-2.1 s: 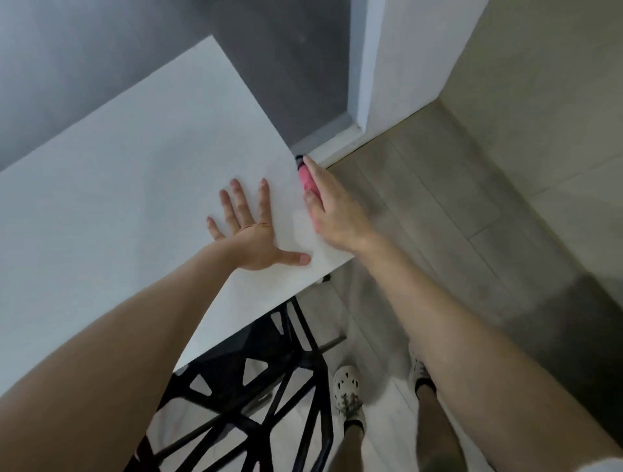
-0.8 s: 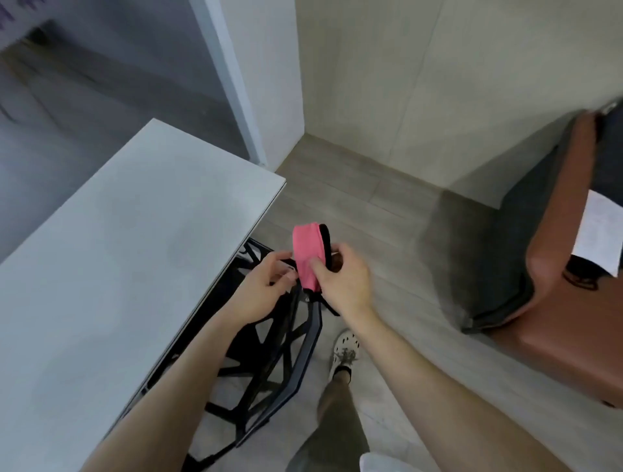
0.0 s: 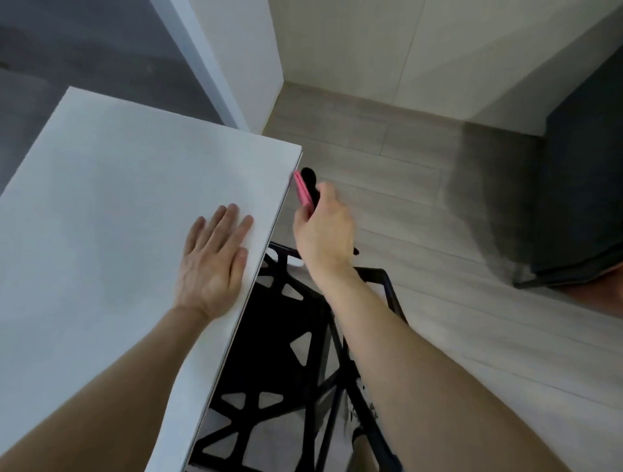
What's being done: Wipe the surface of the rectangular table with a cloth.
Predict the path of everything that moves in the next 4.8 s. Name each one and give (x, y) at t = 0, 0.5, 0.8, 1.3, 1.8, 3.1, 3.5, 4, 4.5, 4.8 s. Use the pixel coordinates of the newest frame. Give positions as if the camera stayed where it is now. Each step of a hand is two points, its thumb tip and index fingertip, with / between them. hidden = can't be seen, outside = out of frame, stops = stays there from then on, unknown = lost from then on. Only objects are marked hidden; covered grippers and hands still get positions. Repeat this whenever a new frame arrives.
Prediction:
pink cloth with black trim: (306, 192) (283, 203) (285, 200) (288, 178) (291, 162) (272, 222) (218, 364) (201, 405) (210, 389) outside
left hand: (239, 246)/(245, 216) (239, 248)/(246, 219) (238, 248)/(244, 219) (238, 249)/(245, 219) (230, 249)/(242, 218) (182, 357)/(193, 335) (160, 425)/(161, 381) (153, 423)/(157, 382) (148, 425)/(159, 386) (148, 422)/(160, 384)
right hand: (305, 205)/(315, 193) (282, 211)/(291, 198) (276, 213)/(295, 192) (287, 186)/(303, 165) (294, 172)/(307, 147) (268, 229)/(283, 201) (211, 373)/(228, 332) (196, 411)/(214, 370) (208, 399)/(218, 362) outside/(176, 466)

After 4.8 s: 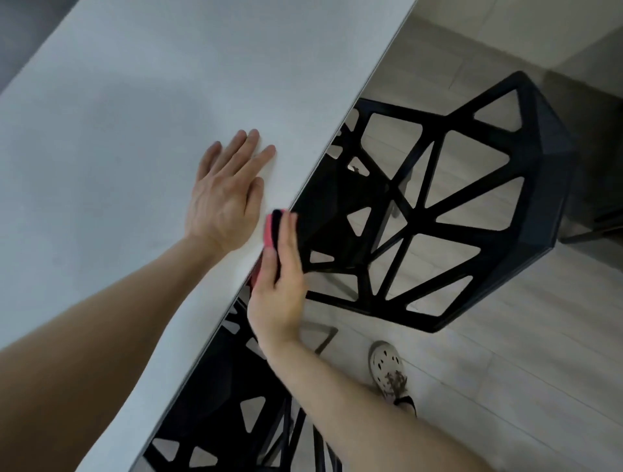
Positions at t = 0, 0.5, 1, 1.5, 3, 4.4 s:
pink cloth with black trim: (272, 238) (257, 266) (230, 308) (238, 288) (154, 427) (185, 384)
left hand: (254, 174)/(270, 144) (230, 186)/(248, 167) (177, 345)/(181, 303) (172, 343)/(178, 303) outside/(106, 446) outside
right hand: (266, 242)/(282, 208) (260, 270)/(271, 230) (234, 310)/(246, 271) (241, 293)/(264, 257) (153, 441)/(172, 402) (193, 397)/(198, 364)

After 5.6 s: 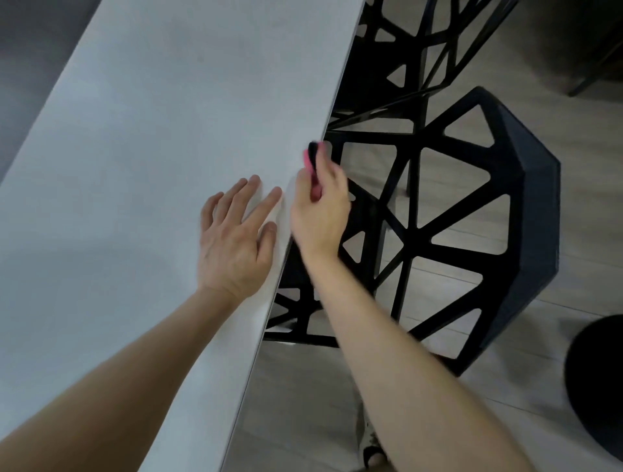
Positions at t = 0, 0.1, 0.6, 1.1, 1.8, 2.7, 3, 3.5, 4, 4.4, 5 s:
pink cloth with black trim: (311, 167) (293, 229) (281, 271) (270, 308) (252, 377) (246, 380) (238, 423) outside outside outside outside
left hand: (266, 219)/(272, 186) (266, 219)/(273, 186) (264, 219)/(265, 193) (214, 328)/(224, 299) (217, 322)/(227, 294) (219, 323)/(233, 293) (191, 408)/(209, 379) (183, 410)/(203, 380) (185, 411)/(203, 381) outside outside
right hand: (309, 167)/(319, 142) (293, 234)/(302, 206) (284, 276)/(290, 245) (279, 308)/(280, 278) (261, 365)/(261, 333) (255, 388)/(260, 359) (245, 425)/(245, 394) outside/(229, 454) outside outside outside

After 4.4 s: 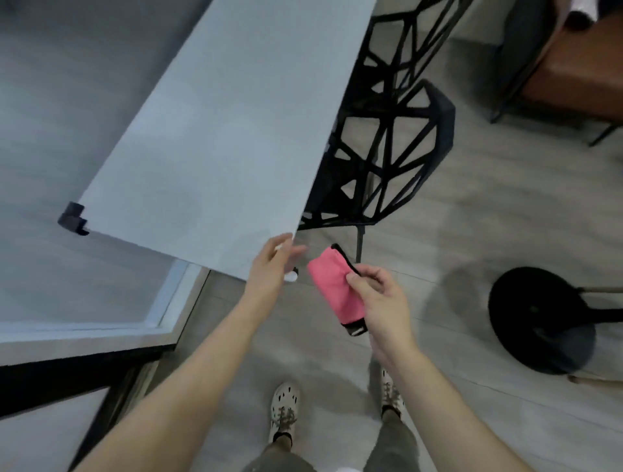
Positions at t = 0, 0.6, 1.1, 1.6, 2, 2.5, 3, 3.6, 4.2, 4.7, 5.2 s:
pink cloth with black trim: (338, 286) (206, 318) (162, 273) (107, 237) (110, 238) (120, 242) (108, 238) (100, 235) (182, 261) (208, 269) (231, 276)
left hand: (293, 241)/(296, 240) (170, 323)/(198, 304) (146, 272)/(139, 276) (108, 242)/(100, 241) (115, 236)/(102, 233) (119, 239)/(106, 237) (108, 235)/(96, 232) (100, 234)/(89, 231) (184, 257)/(164, 255) (209, 263)/(190, 261) (234, 270)/(216, 269)
right hand: (348, 276)/(353, 272) (229, 230)/(227, 231) (154, 221)/(131, 210) (158, 221)/(132, 209) (159, 223)/(131, 209) (158, 224)/(131, 210) (156, 223)/(129, 209) (155, 224)/(129, 209) (148, 224)/(124, 211) (208, 230)/(181, 216) (209, 233)/(181, 219)

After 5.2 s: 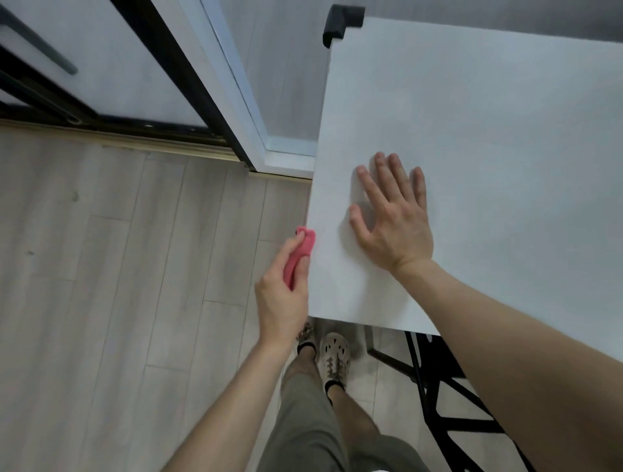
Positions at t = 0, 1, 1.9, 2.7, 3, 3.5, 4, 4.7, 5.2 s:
pink cloth with black trim: (300, 253) (279, 317) (387, 114) (394, 29) (441, 34) (412, 28) (408, 30) (455, 33) (492, 37)
left hand: (309, 255)/(306, 230) (286, 308)/(289, 284) (371, 128)/(364, 111) (381, 177)/(366, 77) (382, 175)/(369, 77) stops
right hand: (356, 203)/(369, 161) (350, 209)/(366, 166) (394, 121)/(395, 122) (378, 38)/(370, 29) (421, 40)/(414, 34) (385, 26)/(387, 29) (392, 26)/(386, 26) (445, 27)/(440, 29) (485, 36)/(476, 30)

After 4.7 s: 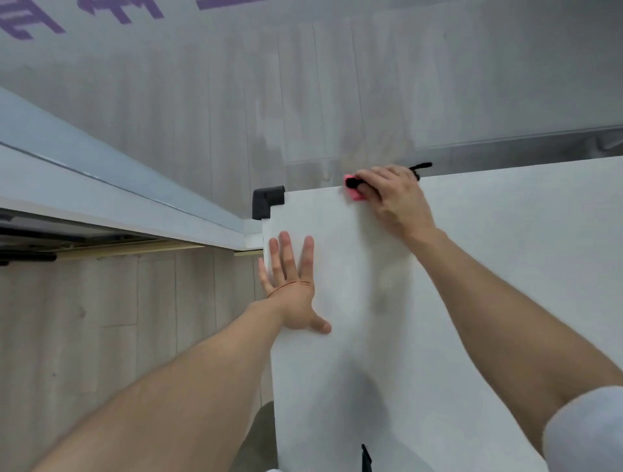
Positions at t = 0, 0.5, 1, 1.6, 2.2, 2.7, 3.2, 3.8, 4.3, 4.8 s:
pink cloth with black trim: (370, 182) (404, 178) (455, 172) (597, 154) (563, 158) (604, 153) outside (348, 182) (420, 245) outside
left hand: (331, 331)/(304, 237) (333, 332)/(304, 237) (333, 330)/(297, 234) (452, 298)/(422, 192) (458, 300)/(425, 194) (460, 301)/(425, 191) (452, 297)/(422, 191) (329, 289)/(326, 249) (260, 382)/(269, 352) outside
right hand: (359, 182)/(357, 177) (397, 180)/(390, 171) (421, 178)/(428, 170) (567, 151)/(560, 157) (533, 153)/(525, 158) (571, 152)/(559, 157) (614, 143)/(596, 152) (326, 185)/(326, 187) (408, 237)/(413, 240) outside

